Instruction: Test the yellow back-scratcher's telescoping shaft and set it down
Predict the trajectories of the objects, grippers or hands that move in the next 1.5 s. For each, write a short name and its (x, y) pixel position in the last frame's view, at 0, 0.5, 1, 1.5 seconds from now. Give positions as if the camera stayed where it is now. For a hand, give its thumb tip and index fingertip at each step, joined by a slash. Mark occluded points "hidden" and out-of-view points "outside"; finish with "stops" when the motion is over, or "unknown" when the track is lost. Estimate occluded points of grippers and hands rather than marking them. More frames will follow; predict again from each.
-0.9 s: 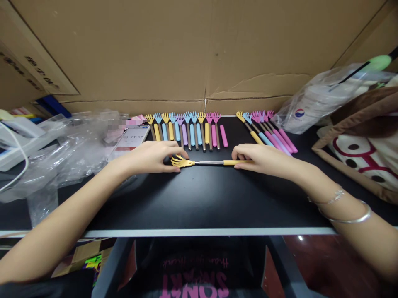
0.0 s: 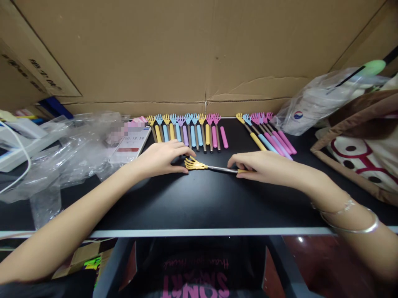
yellow telescoping back-scratcher: (236, 171) (275, 180) (278, 179) (265, 170)
right hand: (238, 175)/(233, 170) (273, 181)/(268, 176) (272, 180)/(267, 170) (260, 172)/(255, 160)

